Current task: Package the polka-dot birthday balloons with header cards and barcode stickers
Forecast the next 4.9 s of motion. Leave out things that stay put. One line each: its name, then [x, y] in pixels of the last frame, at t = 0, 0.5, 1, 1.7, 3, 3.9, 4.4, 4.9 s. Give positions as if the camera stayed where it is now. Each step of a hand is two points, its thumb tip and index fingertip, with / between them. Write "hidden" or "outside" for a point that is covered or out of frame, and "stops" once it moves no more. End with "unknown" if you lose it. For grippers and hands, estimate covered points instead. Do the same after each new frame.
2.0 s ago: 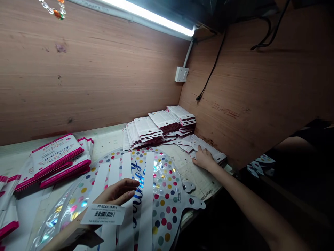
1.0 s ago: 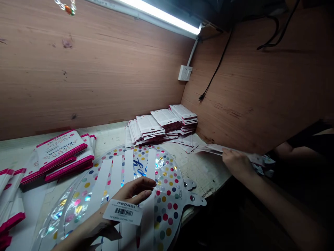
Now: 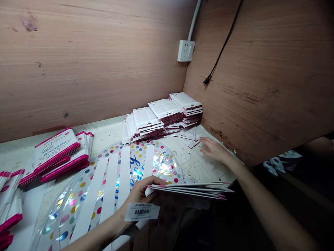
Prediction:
stack of pink-and-white balloon packets: [189, 190] [190, 191] [194, 190] [151, 179] [140, 176] [148, 181] [148, 175] [150, 179]
single pink-and-white balloon packet: [188, 134] [189, 133] [195, 180] hidden hidden hidden hidden hidden
white paper strip: [148, 167] [148, 167] [148, 167] [148, 167] [148, 167] [140, 221] [136, 223] [130, 222]
white barcode sticker: [142, 212] [143, 215] [147, 214] [101, 211] [87, 220] [117, 208] [122, 204] [121, 203]
left hand: [164, 189]/[166, 187] [164, 190]/[166, 188] [165, 189]/[166, 187] [127, 181]/[128, 157] [120, 193]/[120, 167] [135, 193]/[138, 190] [133, 197]/[144, 179] [134, 199]/[146, 180]
right hand: [203, 148]/[199, 141] [193, 142]/[192, 139] [224, 212]/[217, 182] [163, 174]/[165, 166] [152, 181]/[159, 170] [149, 151]/[150, 153] [143, 191]/[139, 182] [141, 225]/[129, 227]

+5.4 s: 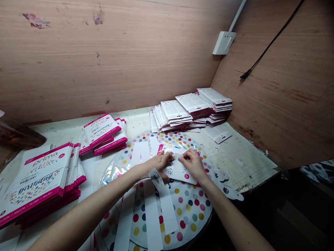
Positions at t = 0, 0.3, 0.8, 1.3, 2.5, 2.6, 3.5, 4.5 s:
white paper strip: [178, 169] [178, 170] [176, 169] [178, 156] [178, 169] [176, 165] [152, 170] [154, 167]
white barcode sticker: [156, 178] [157, 178] [158, 178] [153, 181] [178, 158] [176, 160] hidden hidden
white barcode sticker: hidden hidden hidden hidden hidden hidden [97, 185] [104, 185]
left hand: [168, 180]/[175, 155] [169, 181]/[177, 159] [168, 179]/[177, 167] [171, 176]/[177, 170] [170, 183]/[174, 161] [175, 177]/[175, 155] [135, 169]/[139, 159] [138, 157]/[138, 143]
right hand: [180, 157]/[183, 160] [179, 157]/[183, 159] [181, 155]/[183, 157] [164, 184]/[159, 186] [178, 160]/[182, 147] [179, 171]/[181, 156] [168, 173]/[156, 174] [173, 163]/[166, 169]

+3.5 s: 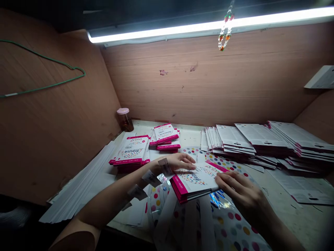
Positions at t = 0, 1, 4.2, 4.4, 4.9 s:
stack of pink-and-white balloon packets: [198, 180] [202, 177] outside stops
stack of pink-and-white balloon packets: [259, 135] [259, 135] [254, 127] [260, 121] [258, 133]
left hand: [194, 169]/[194, 164] [199, 161]/[198, 151] unknown
right hand: [226, 185]/[213, 181] [233, 180]/[222, 182] [261, 135]/[261, 130] [275, 130]/[268, 124] [261, 144]/[261, 138]

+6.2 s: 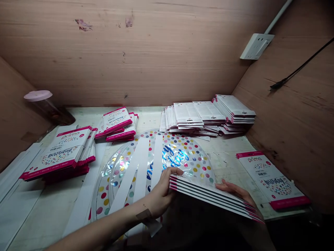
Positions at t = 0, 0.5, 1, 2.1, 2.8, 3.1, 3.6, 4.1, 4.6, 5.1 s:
stack of pink-and-white balloon packets: [214, 197] [214, 192] [215, 187] [208, 161] [157, 171] [159, 173] [156, 172] [161, 172] [160, 171] [156, 173]
white paper strip: [157, 164] [157, 164] [157, 164] [157, 164] [157, 164] [156, 205] [151, 205] [150, 206] [149, 198] [155, 181]
white barcode sticker: [149, 221] [151, 212] [153, 208] [155, 186] [114, 204] [118, 201] [118, 198] hidden hidden hidden
left hand: [180, 190]/[182, 175] [182, 189]/[184, 172] [181, 185]/[184, 171] [177, 163]/[179, 148] [143, 189]/[152, 176] [143, 192]/[151, 176] [144, 190]/[155, 165] [144, 192]/[156, 173] [145, 191]/[154, 172] [145, 193]/[154, 176]
right hand: [228, 201]/[225, 184] [224, 202]/[224, 186] [256, 200]/[248, 204] [218, 165]/[222, 157] [171, 167]/[177, 162] [158, 138]/[159, 135] [158, 172]/[153, 173] [158, 222]/[149, 212] [159, 204]/[148, 189] [156, 168]/[159, 170]

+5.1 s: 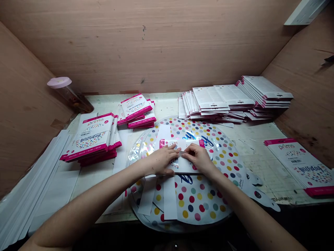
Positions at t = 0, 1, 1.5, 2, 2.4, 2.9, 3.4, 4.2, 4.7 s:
stack of pink-and-white balloon packets: [183, 157] [187, 158] [186, 159] [186, 158] [184, 157] [185, 157] [205, 147] [333, 165] [312, 164]
white paper strip: [183, 164] [182, 154] [183, 160] [183, 159] [183, 160] [184, 156] [198, 143] hidden hidden
white barcode sticker: hidden [174, 164] [178, 156] [181, 150] [182, 151] [184, 152] [194, 141] hidden hidden
left hand: [173, 175]/[180, 160] [173, 171]/[180, 162] [171, 174]/[180, 161] [172, 177]/[179, 161] [172, 177]/[179, 162] [175, 175]/[184, 158] [202, 133]/[194, 132] [165, 162]/[165, 153] [157, 183]/[162, 171]
right hand: [182, 152]/[184, 154] [173, 159]/[170, 156] [161, 208]/[157, 214] [182, 148]/[183, 148] [180, 144]/[184, 136] [190, 177]/[181, 166] [212, 164]/[223, 152] [259, 141]/[267, 132] [207, 110]/[206, 102]

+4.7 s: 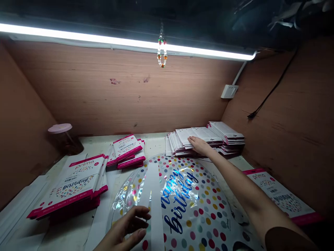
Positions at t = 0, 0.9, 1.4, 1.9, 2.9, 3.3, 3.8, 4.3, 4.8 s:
stack of pink-and-white balloon packets: [205, 135] [206, 208] [216, 220] [232, 192] [181, 209] [178, 207] [181, 210] [180, 210] [179, 208]
white paper strip: [156, 206] [156, 206] [156, 206] [171, 222] [181, 250] [178, 243] outside [178, 217] [177, 218]
left hand: [145, 231]/[150, 218] [182, 214]/[175, 185] [183, 219]/[186, 207] outside/[175, 234] [168, 240]/[175, 216] [171, 237]/[174, 214] [172, 239]/[176, 207] [172, 241]/[175, 212] [170, 237]/[178, 210]
right hand: [189, 148]/[187, 142] [228, 223]/[222, 208] [225, 225]/[221, 216] [239, 201]/[235, 188] [176, 171]/[175, 166] [179, 200]/[175, 202] outside [178, 197]/[182, 202] [178, 198]/[182, 202]

